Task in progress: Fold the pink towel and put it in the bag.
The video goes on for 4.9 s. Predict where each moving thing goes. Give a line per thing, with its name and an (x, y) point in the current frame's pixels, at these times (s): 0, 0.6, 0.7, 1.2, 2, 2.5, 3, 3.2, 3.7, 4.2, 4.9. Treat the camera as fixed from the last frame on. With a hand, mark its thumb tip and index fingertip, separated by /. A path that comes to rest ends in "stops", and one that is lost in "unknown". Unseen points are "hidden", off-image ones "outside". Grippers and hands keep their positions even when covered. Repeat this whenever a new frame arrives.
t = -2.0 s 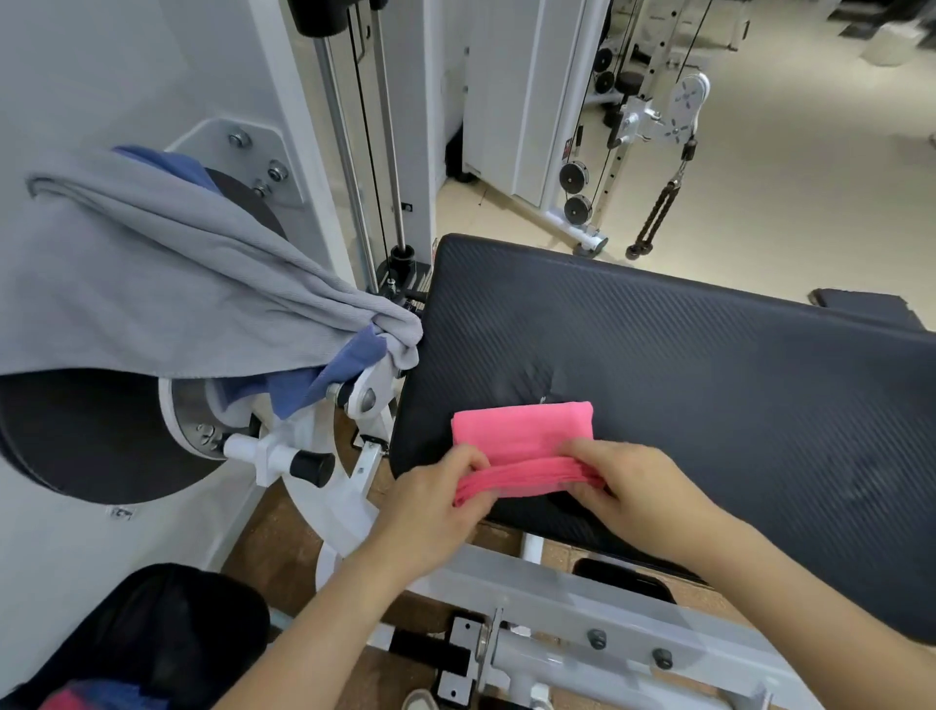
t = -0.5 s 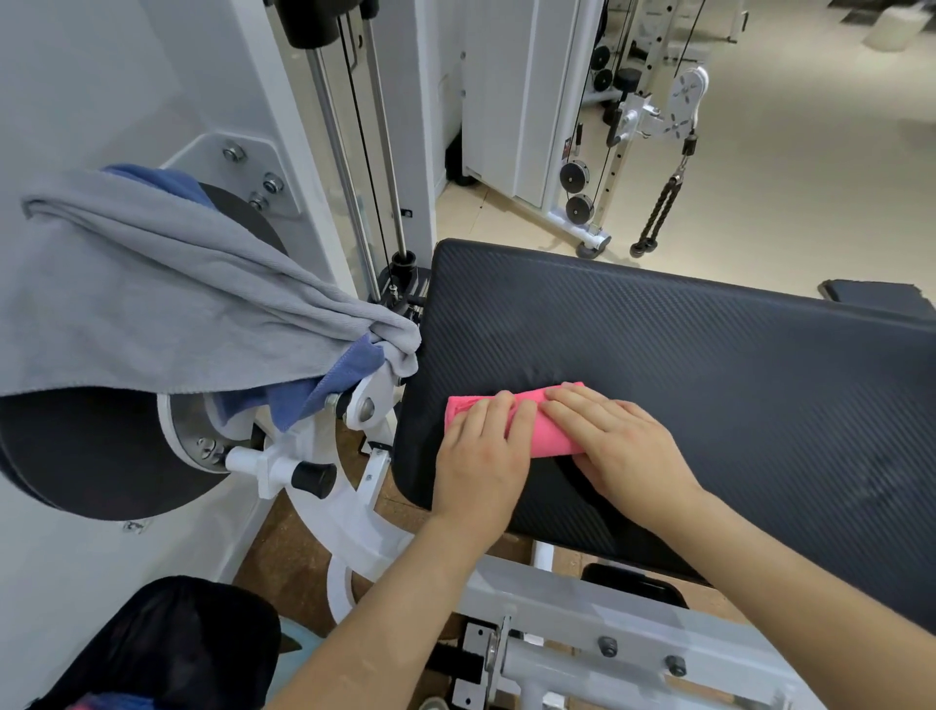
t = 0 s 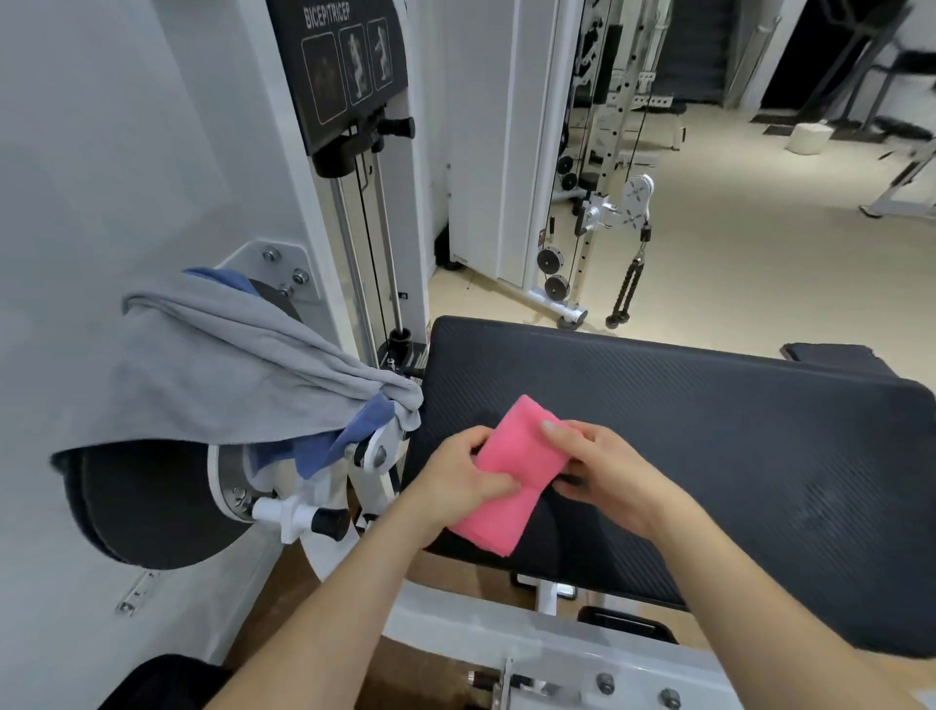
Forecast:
pink towel: (512, 474) (406, 679) outside outside outside outside outside outside outside outside outside
black bag: (161, 688) (161, 688) (161, 688) (161, 688) (161, 688) outside outside outside outside outside outside
left hand: (519, 484)/(514, 454) (406, 615)/(410, 565) (370, 693)/(370, 608) outside outside outside outside outside outside outside outside
right hand: (531, 427)/(524, 433) (419, 615)/(390, 567) (375, 675)/(335, 611) outside outside outside outside outside outside outside outside

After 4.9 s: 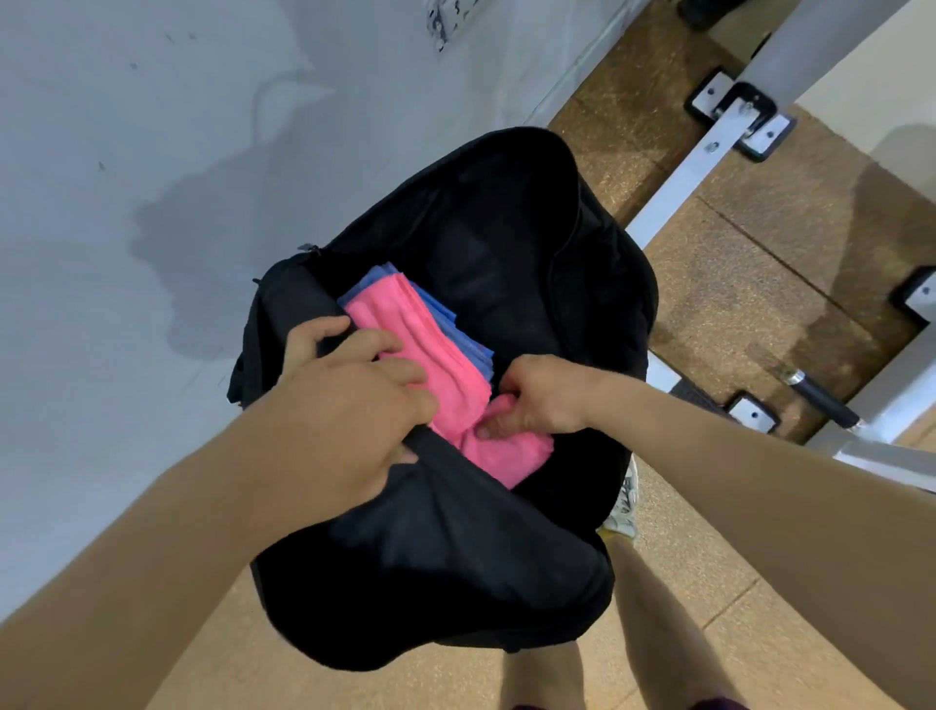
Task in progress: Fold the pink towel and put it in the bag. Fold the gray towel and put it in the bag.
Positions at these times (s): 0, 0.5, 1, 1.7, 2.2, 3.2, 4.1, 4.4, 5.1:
pink towel: (507, 445) (522, 427) (522, 427) (522, 427) hidden hidden hidden hidden hidden
black bag: (446, 403) (452, 400) (485, 442) (485, 442) (485, 442) (485, 442) hidden hidden hidden
left hand: (392, 475)/(400, 438) (417, 452)/(436, 388) (332, 437)/(373, 398) unknown
right hand: (475, 434)/(513, 421) (481, 350)/(443, 345) (655, 245)/(590, 234) unknown

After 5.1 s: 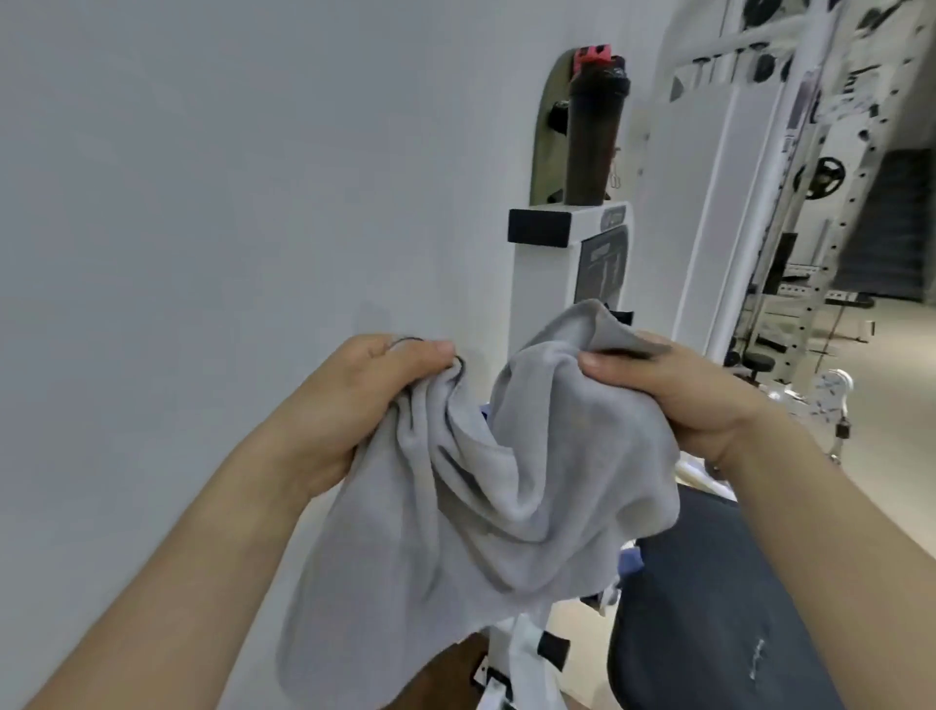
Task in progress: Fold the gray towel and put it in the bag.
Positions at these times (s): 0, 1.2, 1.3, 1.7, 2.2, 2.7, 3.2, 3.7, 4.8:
gray towel: (483, 505) outside outside outside outside outside outside outside outside
left hand: (466, 353)/(455, 397) (895, 646)/(910, 649) (815, 607)/(844, 602) outside outside outside outside outside (694, 509)/(714, 496)
right hand: (580, 368)/(557, 371) outside outside outside outside outside outside outside outside

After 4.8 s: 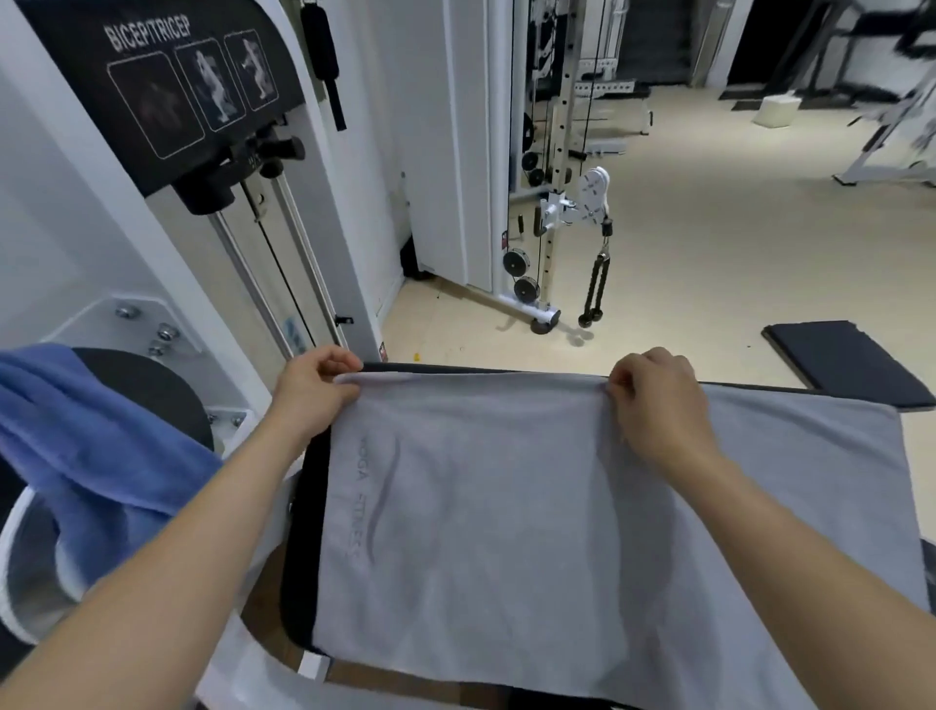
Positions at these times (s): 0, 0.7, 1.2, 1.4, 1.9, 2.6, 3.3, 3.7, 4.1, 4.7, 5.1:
gray towel: (607, 534) (522, 523) (488, 519) (497, 496) (533, 514) (631, 539) (763, 576) (732, 549) (728, 551) (728, 560) (836, 572)
left hand: (352, 392)/(361, 372) (329, 615)/(309, 606) (317, 614)/(299, 618) (312, 605)/(282, 583) (318, 476)/(325, 458) (362, 345)/(357, 357) (861, 339)/(886, 344) (886, 404)/(884, 411) (876, 406)/(886, 407) (870, 399)/(871, 398) (692, 317)/(713, 318)
right hand: (622, 380)/(618, 385) (374, 384)/(373, 369) (348, 377)/(341, 367) (333, 500)/(302, 454) (361, 578)/(353, 528) (421, 588)/(414, 591) outside (911, 703)/(890, 698) outside outside outside

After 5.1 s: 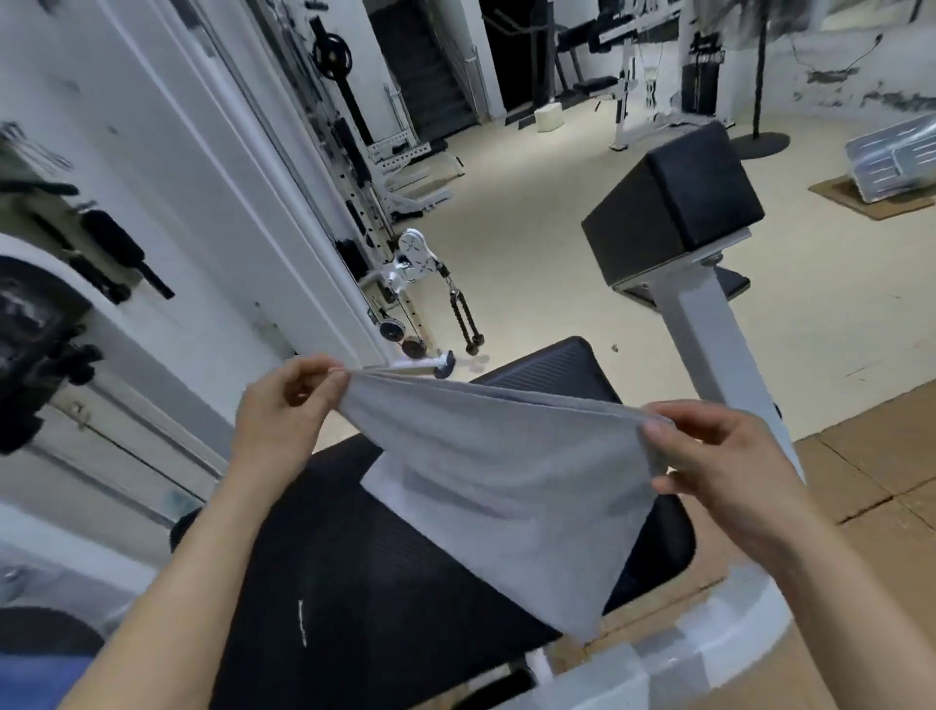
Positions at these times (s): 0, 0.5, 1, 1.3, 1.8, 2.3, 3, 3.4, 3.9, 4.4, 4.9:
gray towel: (512, 483) (364, 543) (427, 587) (415, 554) (411, 549) stops
left hand: (342, 370)/(347, 366) (75, 513)/(95, 486) (269, 516)/(267, 506) (259, 487)/(253, 483) (260, 483)/(253, 476) (285, 677)/(280, 670) outside outside/(302, 706) outside outside outside
right hand: (639, 422)/(629, 419) (473, 324)/(486, 340) (471, 424)/(469, 427) (450, 395)/(446, 399) (444, 392)/(446, 400) (522, 544)/(518, 535) (549, 603)/(557, 617) (559, 615)/(550, 610) (532, 685)/(486, 648) (512, 633)/(495, 632) (538, 615)/(514, 622)

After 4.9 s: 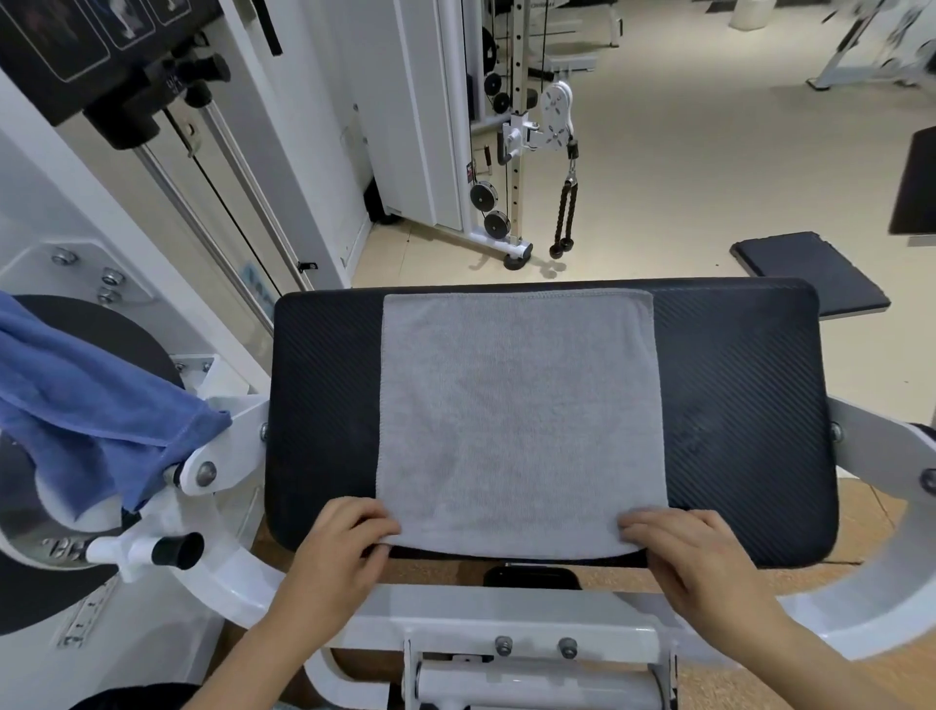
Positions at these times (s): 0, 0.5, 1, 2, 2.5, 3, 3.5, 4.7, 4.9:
gray towel: (521, 425) (517, 381) (522, 366) (525, 374) (482, 228) (523, 397) (535, 417) (538, 434) (536, 437)
left hand: (387, 557)/(401, 534) (359, 354)/(374, 350) (384, 297)/(394, 301) (406, 323)/(397, 305) (380, 301)/(386, 265) (536, 585)/(564, 550) (582, 572)/(599, 550) (512, 587)/(509, 526) (479, 572)/(505, 524)
right hand: (649, 544)/(622, 539) (664, 350)/(650, 353) (646, 294)/(641, 297) (647, 327)/(635, 314) (625, 136)/(603, 128) (603, 273)/(580, 271) (612, 535)/(611, 528) (580, 576)/(575, 540) (615, 591)/(578, 535)

